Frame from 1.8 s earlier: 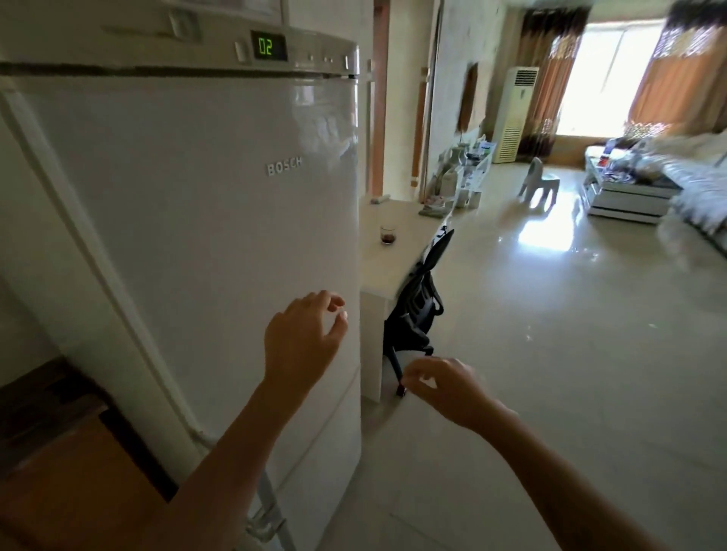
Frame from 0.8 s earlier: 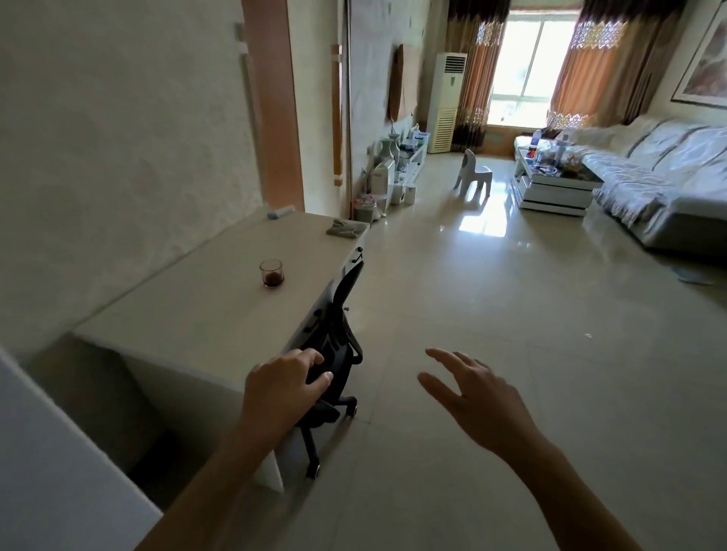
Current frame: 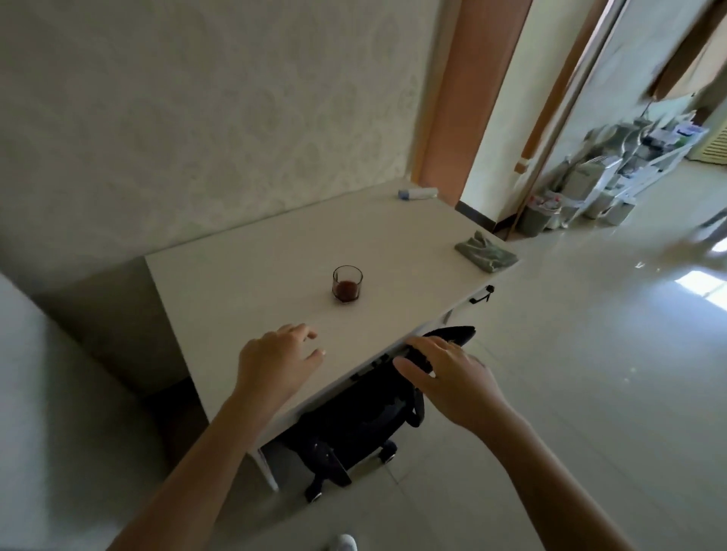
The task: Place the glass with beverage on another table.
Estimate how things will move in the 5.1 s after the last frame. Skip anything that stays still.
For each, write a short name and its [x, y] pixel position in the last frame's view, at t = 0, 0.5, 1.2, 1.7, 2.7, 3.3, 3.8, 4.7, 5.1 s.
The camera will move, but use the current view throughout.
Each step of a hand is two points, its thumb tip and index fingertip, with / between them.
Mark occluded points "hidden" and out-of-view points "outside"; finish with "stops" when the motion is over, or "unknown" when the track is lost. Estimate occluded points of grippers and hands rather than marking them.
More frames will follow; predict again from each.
small glass with dark red drink: [346, 284] [346, 284] [338, 288] [266, 354] hidden hidden hidden hidden hidden
left hand: [324, 343]/[314, 329] [308, 303]/[298, 298] [316, 317]/[302, 318] [261, 461]/[237, 469] unknown
right hand: [394, 355]/[401, 330] [360, 277]/[355, 249] [342, 295]/[328, 276] [282, 373]/[236, 343] unknown

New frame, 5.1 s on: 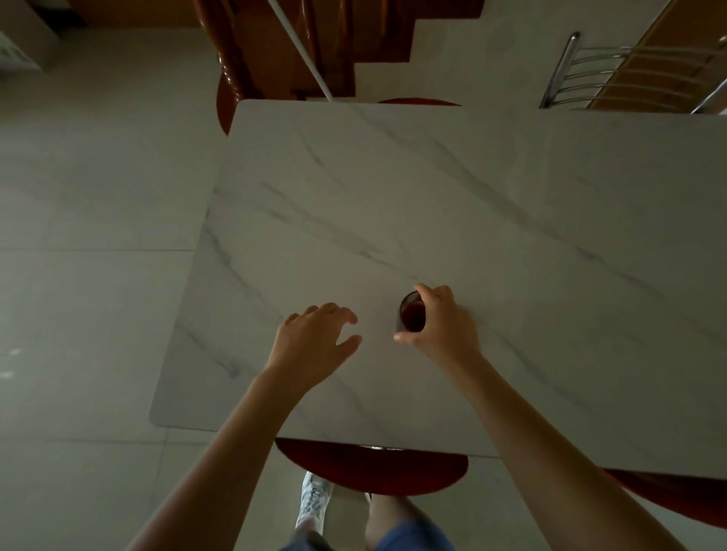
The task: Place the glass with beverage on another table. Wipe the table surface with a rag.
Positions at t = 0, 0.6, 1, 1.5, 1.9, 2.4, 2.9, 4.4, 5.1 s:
left hand: [362, 330]/[358, 313] [303, 369]/[305, 346] [156, 333]/[175, 291] unknown
right hand: [394, 335]/[416, 287] [408, 314]/[435, 285] [379, 262]/[391, 257] unknown

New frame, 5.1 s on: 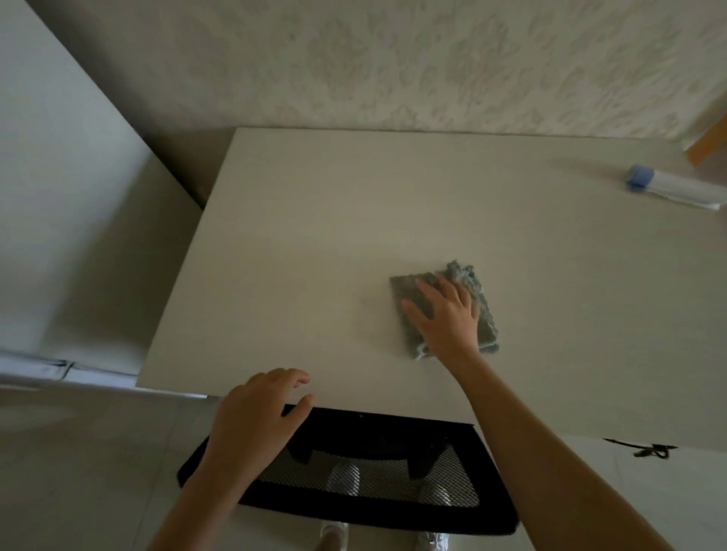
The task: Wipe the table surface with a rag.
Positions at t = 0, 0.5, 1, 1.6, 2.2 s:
gray-green folded rag: [444, 310] [354, 306] [456, 327] [492, 330] [623, 350]
left hand: [313, 394]/[310, 380] [248, 375]/[256, 368] [268, 371]/[279, 359] [408, 333]/[389, 310] [450, 324]/[418, 308]
right hand: [406, 301]/[417, 284] [312, 311]/[316, 285] [421, 325]/[426, 295] [458, 334]/[460, 307] [600, 347]/[594, 324]

